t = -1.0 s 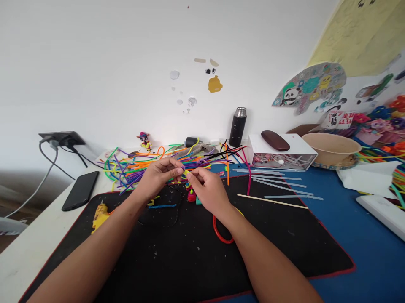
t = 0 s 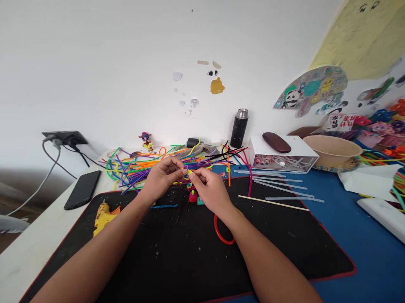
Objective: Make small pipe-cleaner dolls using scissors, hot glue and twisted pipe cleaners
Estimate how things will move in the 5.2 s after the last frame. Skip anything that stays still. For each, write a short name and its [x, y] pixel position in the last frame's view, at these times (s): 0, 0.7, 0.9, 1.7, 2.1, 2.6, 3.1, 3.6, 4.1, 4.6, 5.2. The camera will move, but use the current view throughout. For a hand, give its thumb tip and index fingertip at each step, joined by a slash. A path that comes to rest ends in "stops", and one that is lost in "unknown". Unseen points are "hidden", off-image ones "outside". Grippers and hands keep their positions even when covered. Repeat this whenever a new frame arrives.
left hand: [191, 173]/[182, 169] [189, 171]/[193, 174] [188, 169]/[190, 171] [188, 167]/[188, 169] [192, 173]/[189, 174] [191, 174]/[191, 172] [187, 177]/[187, 172] [184, 179]/[184, 175] [186, 179]/[184, 177] stops

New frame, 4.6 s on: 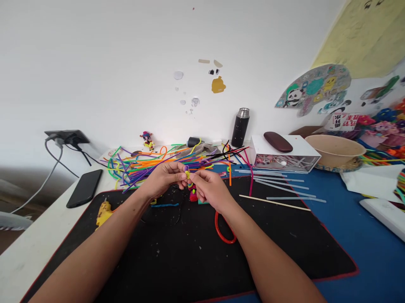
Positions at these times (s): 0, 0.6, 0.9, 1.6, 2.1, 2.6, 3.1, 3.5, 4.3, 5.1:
left hand: [188, 176]/[186, 174] [189, 176]/[187, 177] [190, 178]/[187, 177] [188, 171]/[186, 171] [189, 175]/[189, 170] [190, 178]/[187, 173] [191, 176]/[189, 174] [186, 168]/[188, 168] [190, 172]/[196, 166] [194, 174]/[193, 169]
right hand: [188, 173]/[190, 184] [188, 174]/[192, 184] [187, 175]/[190, 185] [189, 170]/[190, 180] [191, 170]/[191, 179] [190, 171]/[191, 181] [190, 171]/[191, 181] [190, 170]/[191, 180] [192, 169]/[194, 175] [195, 168]/[196, 175]

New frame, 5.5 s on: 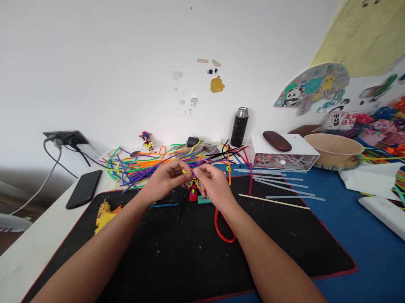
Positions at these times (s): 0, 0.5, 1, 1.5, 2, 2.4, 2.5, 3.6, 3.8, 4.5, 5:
small yellow and purple pipe-cleaner doll part: [187, 172] [189, 172] [190, 173] [190, 171] [167, 174] [157, 188] [150, 193] [117, 177] [117, 169] [128, 165] [128, 169]
yellow pipe cleaner: hidden hidden hidden hidden hidden hidden hidden [122, 180] [117, 180] [111, 165] [116, 170]
left hand: [196, 177]/[190, 174] [195, 175]/[192, 172] [192, 175]/[191, 173] [191, 172]/[190, 171] [166, 176]/[169, 175] [151, 190]/[166, 188] [140, 196]/[162, 192] [86, 181]/[140, 175] [100, 167]/[133, 168] [120, 164]/[135, 166] [110, 165]/[144, 170]
right hand: [193, 167]/[195, 175] [194, 167]/[195, 175] [194, 168]/[195, 175] [199, 163]/[198, 170] [184, 174]/[189, 182] [158, 179]/[165, 180] [142, 173]/[149, 177] [116, 169]/[123, 169] [116, 171]/[120, 171] [108, 166]/[115, 168] [116, 161]/[119, 163]

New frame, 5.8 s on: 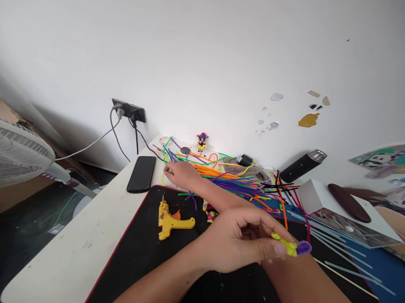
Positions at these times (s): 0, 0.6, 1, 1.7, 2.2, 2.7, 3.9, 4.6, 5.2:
small yellow and purple pipe-cleaner doll part: [291, 247] [263, 211] [251, 198] [269, 189] [269, 198] [268, 196] [266, 190] [266, 193] [265, 196]
yellow pipe cleaner: [164, 175] [242, 180] [257, 199] [268, 201] [273, 220] [272, 221] [272, 215] [261, 215] [261, 216]
left hand: [300, 253]/[295, 247] [267, 213]/[258, 209] [256, 203]/[245, 198] [277, 193]/[266, 184] [282, 205]/[270, 198] [283, 209]/[269, 193] [270, 194]/[262, 184] [273, 194]/[259, 187] [271, 196]/[262, 192]
right hand: [166, 172]/[166, 173] [247, 183]/[245, 188] [261, 196]/[255, 200] [270, 198]/[266, 203] [274, 201]/[260, 201] [271, 198]/[259, 200] [273, 198]/[260, 200] [265, 201]/[254, 201] [269, 200]/[257, 205]

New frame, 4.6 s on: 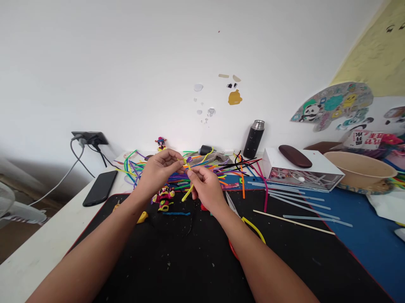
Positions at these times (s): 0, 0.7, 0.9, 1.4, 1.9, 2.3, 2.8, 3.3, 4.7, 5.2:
small yellow and purple pipe-cleaner doll part: [185, 162] [188, 166] [191, 166] [192, 168] [192, 168] [191, 168] [191, 167] [187, 163] [186, 171] [185, 171]
yellow pipe cleaner: [190, 184] [189, 185] [196, 197] [195, 196] [195, 196] [194, 197] [195, 196] [194, 185] [194, 190] [184, 183]
left hand: [188, 161]/[182, 160] [188, 164]/[184, 163] [191, 169]/[188, 168] [195, 170]/[191, 168] [193, 166]/[189, 168] [194, 172]/[191, 166] [193, 171]/[192, 165] [186, 166]/[186, 162] [186, 173]/[184, 170] [182, 172]/[184, 171]
right hand: [188, 170]/[186, 175] [189, 168]/[188, 178] [192, 166]/[190, 175] [192, 167]/[194, 174] [192, 168]/[193, 175] [192, 168]/[193, 175] [192, 168]/[193, 174] [189, 172]/[186, 178] [185, 175]/[186, 185] [183, 184]/[183, 190]

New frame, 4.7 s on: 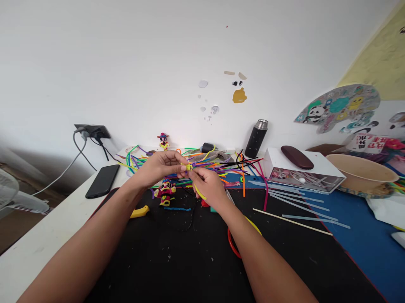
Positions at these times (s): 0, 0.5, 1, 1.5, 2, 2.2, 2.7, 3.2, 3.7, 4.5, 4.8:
small yellow and purple pipe-cleaner doll part: [189, 167] [187, 167] [186, 170] [188, 176] [188, 163] [187, 165] [187, 170] [192, 180] [191, 182] [191, 169] [192, 167]
yellow pipe cleaner: [196, 187] [186, 179] [193, 176] [199, 167] [191, 173] [190, 174] [195, 174] [195, 168] [192, 179] [192, 169] [193, 167]
left hand: [188, 170]/[186, 167] [184, 168]/[186, 168] [185, 170]/[186, 169] [188, 179]/[187, 178] [187, 168]/[184, 163] [186, 168]/[185, 166] [187, 175]/[188, 175] [191, 184]/[192, 181] [191, 186]/[192, 182] [191, 171]/[190, 167] [193, 171]/[190, 166]
right hand: [187, 171]/[188, 181] [185, 180]/[185, 186] [186, 176]/[187, 180] [199, 165]/[196, 172] [189, 173]/[193, 185] [188, 175]/[192, 187] [192, 173]/[195, 185] [194, 170]/[195, 179] [192, 171]/[193, 174] [190, 170]/[192, 177] [187, 173]/[191, 177]

